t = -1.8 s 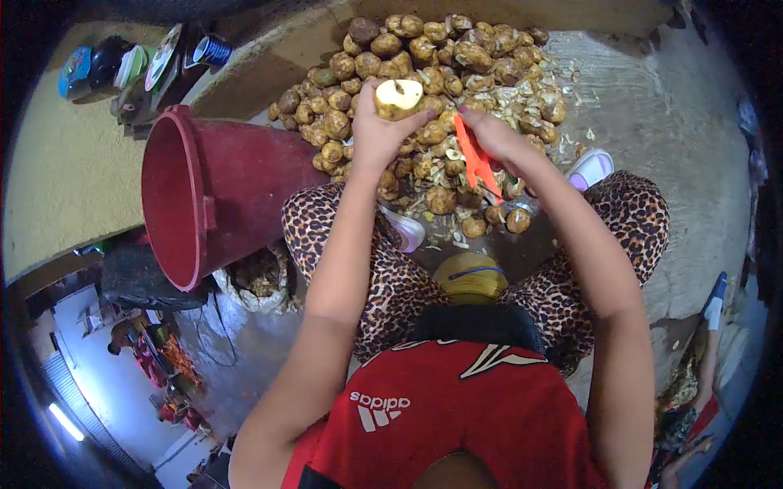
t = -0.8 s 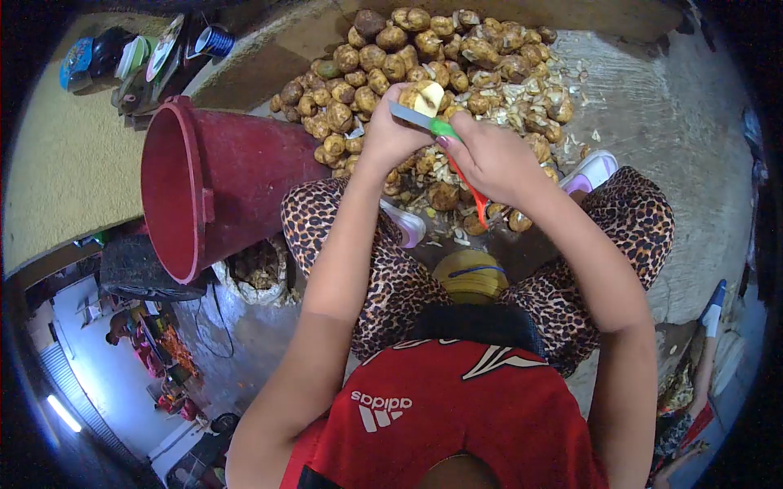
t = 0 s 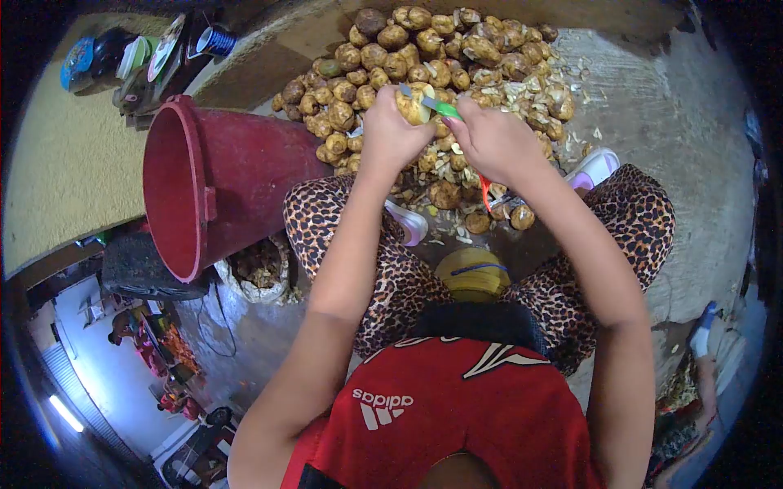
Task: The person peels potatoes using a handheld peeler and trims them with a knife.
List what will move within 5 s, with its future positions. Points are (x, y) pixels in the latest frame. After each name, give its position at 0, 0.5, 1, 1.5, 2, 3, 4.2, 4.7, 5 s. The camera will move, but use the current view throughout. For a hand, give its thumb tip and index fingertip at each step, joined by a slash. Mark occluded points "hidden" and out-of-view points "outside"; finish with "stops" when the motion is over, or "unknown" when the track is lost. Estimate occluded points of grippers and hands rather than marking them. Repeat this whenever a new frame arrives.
orange plastic peeler: (486, 189) (476, 166) (471, 178) (469, 174) (472, 171) (509, 150) (506, 160) (497, 159) (493, 159)
green-handled knife: (442, 108) (448, 99) (433, 116) (437, 114) (437, 107) (459, 94) (451, 116) (447, 110) (445, 109)
left hand: (429, 120)/(404, 95) (427, 122)/(408, 95) (433, 122)/(417, 94) (435, 122)/(412, 95) (438, 113)/(410, 91) (447, 120)/(432, 89) (436, 132)/(427, 98) (436, 122)/(424, 88) (434, 122)/(422, 88)
right hand: (455, 118)/(468, 117) (458, 112)/(472, 118) (447, 130)/(455, 134) (447, 125)/(459, 127) (449, 117)/(455, 131) (476, 100)/(465, 130) (467, 111)/(466, 153) (463, 106)/(460, 147) (458, 111)/(453, 145)

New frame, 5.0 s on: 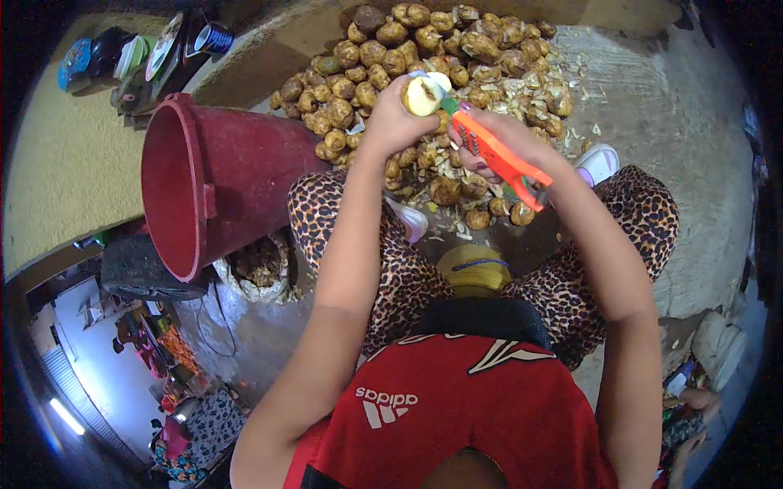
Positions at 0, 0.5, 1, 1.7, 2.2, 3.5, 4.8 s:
partly peeled potato: (422, 95) (423, 87) (426, 88) (419, 85) (431, 98) (453, 124) (470, 111)
orange plastic peeler: (497, 155) (482, 174) (475, 170) (513, 134) (521, 70) (482, 78) (492, 83)
green-handled knife: (449, 105) (453, 107) (449, 105) (481, 72) (569, 44) (524, 40) (529, 41)
left hand: (436, 118)/(425, 83) (439, 115)/(427, 90) (441, 107)/(418, 84) (443, 106)/(429, 85) (406, 74)/(441, 74) (438, 84)/(460, 88) (490, 143)/(479, 100)
right hand: (462, 107)/(457, 141) (463, 116)/(472, 124) (458, 117)/(467, 126) (491, 76)/(473, 105) (526, 50)/(535, 59) (486, 60)/(499, 49) (494, 63)/(507, 48)

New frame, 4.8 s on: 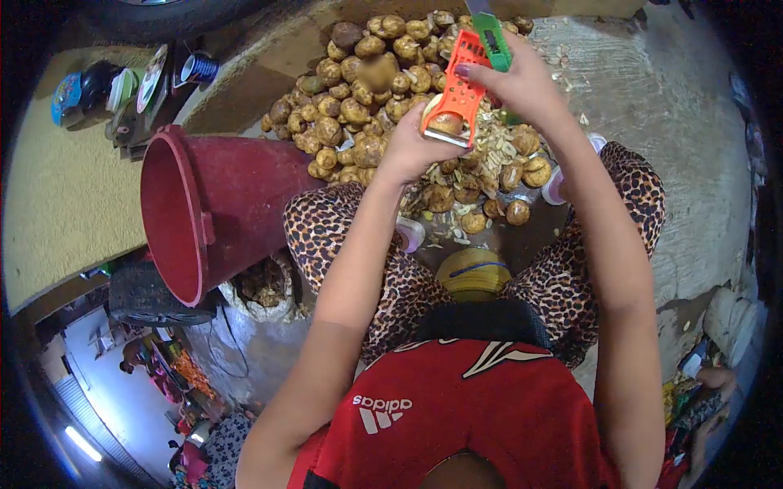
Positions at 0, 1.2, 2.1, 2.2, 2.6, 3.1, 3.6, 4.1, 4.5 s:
partly peeled potato: (444, 119) (441, 131) (429, 119) (431, 119) (430, 116) (425, 124) (415, 115) stops
orange plastic peeler: (460, 88) (460, 83) (447, 81) (451, 77) (455, 74) (480, 47) (440, 79) (475, 43) (470, 47)
green-handled knife: (492, 42) (501, 37) (493, 38) (496, 35) (504, 27) (529, 22) (489, 42) (526, 20) (515, 20)
left hand: (467, 148)/(453, 106) (464, 156)/(449, 112) (463, 148)/(447, 100) (463, 151)/(447, 100) (455, 153)/(444, 97) (433, 169)/(443, 110) (392, 94)/(425, 89) (391, 87)/(419, 84) (389, 91)/(416, 92)
right hand: (459, 68)/(472, 52) (467, 63)/(476, 56) (452, 60)/(466, 43) (462, 51)/(477, 41) (461, 53)/(475, 48) (485, 34)/(493, 33) (447, 61)/(459, 53) (457, 49)/(475, 43) (456, 47)/(470, 41)

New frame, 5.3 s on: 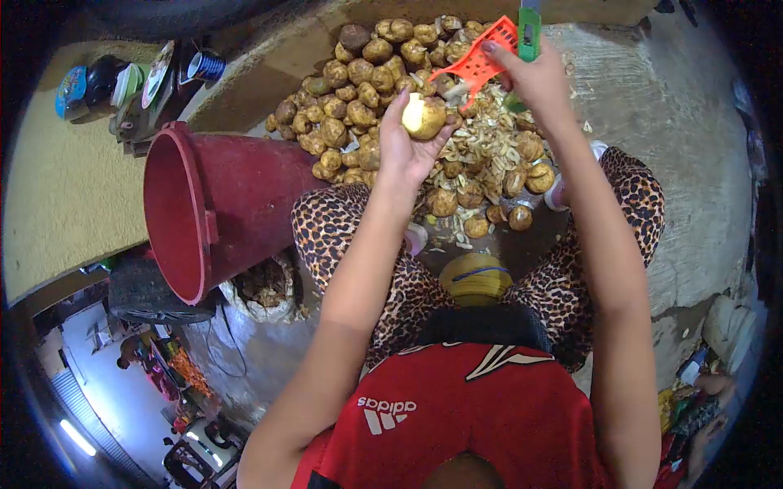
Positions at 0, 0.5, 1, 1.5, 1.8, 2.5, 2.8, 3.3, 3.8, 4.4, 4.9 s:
orange plastic peeler: (480, 64) (498, 47) (464, 65) (455, 82) (491, 48) (472, 58) (494, 49) (489, 49) (445, 92) (493, 51) (462, 76)
green-handled knife: (529, 34) (552, 27) (520, 38) (504, 47) (547, 24) (529, 32) (545, 28) (544, 28) (487, 57) (546, 25) (513, 40)
left hand: (399, 90)/(430, 94) (388, 95)/(410, 92) (392, 91)/(418, 89) (395, 88)/(422, 85) (394, 87)/(421, 89) (390, 90)/(418, 88) (386, 92)/(414, 89) (384, 87)/(409, 87) (403, 92)/(424, 89) (421, 97)/(445, 106) (403, 80)/(443, 89)
right hand: (485, 48)/(500, 46) (504, 35)/(517, 34) (476, 49)/(491, 50) (464, 66)/(476, 66) (507, 29)/(521, 35) (483, 43)/(500, 49) (503, 34)/(517, 35) (504, 34)/(518, 32) (451, 73)/(464, 60) (497, 40)/(513, 38) (471, 58)/(487, 52)

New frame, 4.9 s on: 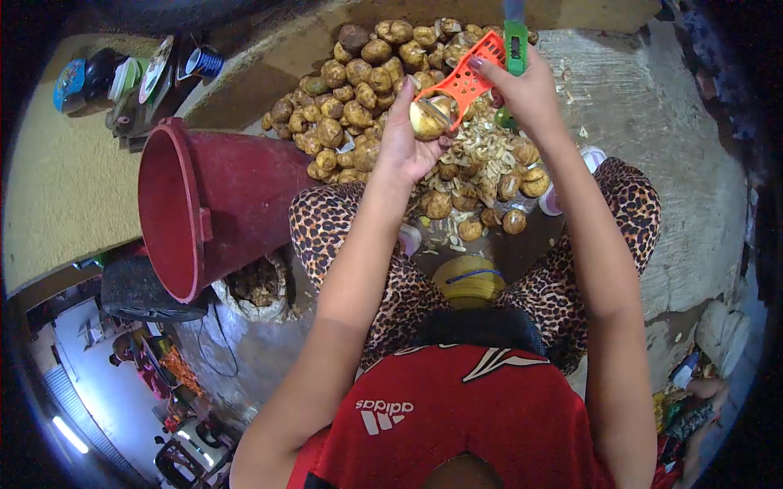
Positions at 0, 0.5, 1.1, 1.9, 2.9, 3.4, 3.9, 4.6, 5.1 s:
partly peeled potato: (429, 117) (429, 121) (436, 125) (436, 127) (425, 155) (441, 179) (438, 167) (438, 164) (440, 170)
orange plastic peeler: (464, 81) (454, 92) (493, 60) (502, 54) (495, 129) (490, 140) (487, 124) (468, 126) (501, 90)
green-handled knife: (516, 46) (494, 56) (544, 33) (551, 33) (541, 93) (541, 104) (536, 83) (505, 78) (551, 60)
left hand: (404, 83)/(444, 93) (409, 90)/(440, 95) (418, 94)/(447, 103) (417, 92)/(446, 106) (404, 147)/(421, 129) (465, 193)/(445, 155) (455, 189)/(440, 145) (453, 184)/(443, 146) (458, 195)/(453, 150)
right hand: (474, 63)/(489, 57) (460, 77)/(475, 56) (494, 43)/(510, 38) (513, 37)/(527, 35) (505, 112)/(519, 111) (500, 123)/(510, 120) (493, 106)/(505, 103) (470, 110)/(485, 100) (507, 72)/(519, 76)

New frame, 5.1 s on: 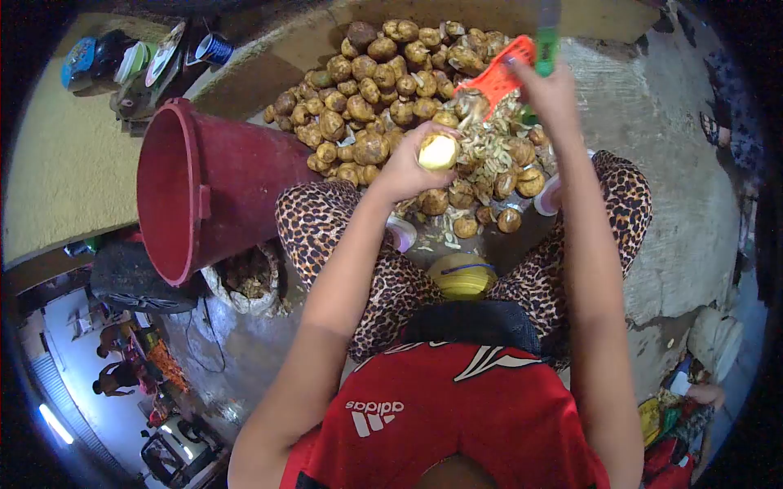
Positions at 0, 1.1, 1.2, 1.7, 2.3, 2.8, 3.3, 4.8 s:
orange plastic peeler: (498, 77) (496, 100) (496, 101) (473, 112) (493, 86) (483, 102) (465, 113) (508, 78)
green-handled knife: (546, 50) (536, 61) (537, 61) (512, 65) (545, 59) (524, 66) (502, 71) (559, 56)
left hand: (455, 176)/(452, 133) (456, 159)/(449, 127) (460, 160)/(453, 131) (461, 177)/(464, 136) (458, 166)/(453, 127) (458, 169)/(462, 122) (465, 177)/(465, 133) (458, 180)/(455, 131)
right hand: (504, 60)/(516, 66) (503, 78)/(513, 77) (503, 78)/(513, 77) (478, 87)/(492, 80) (506, 69)/(514, 74) (491, 82)/(502, 86) (467, 93)/(483, 96) (518, 63)/(530, 67)

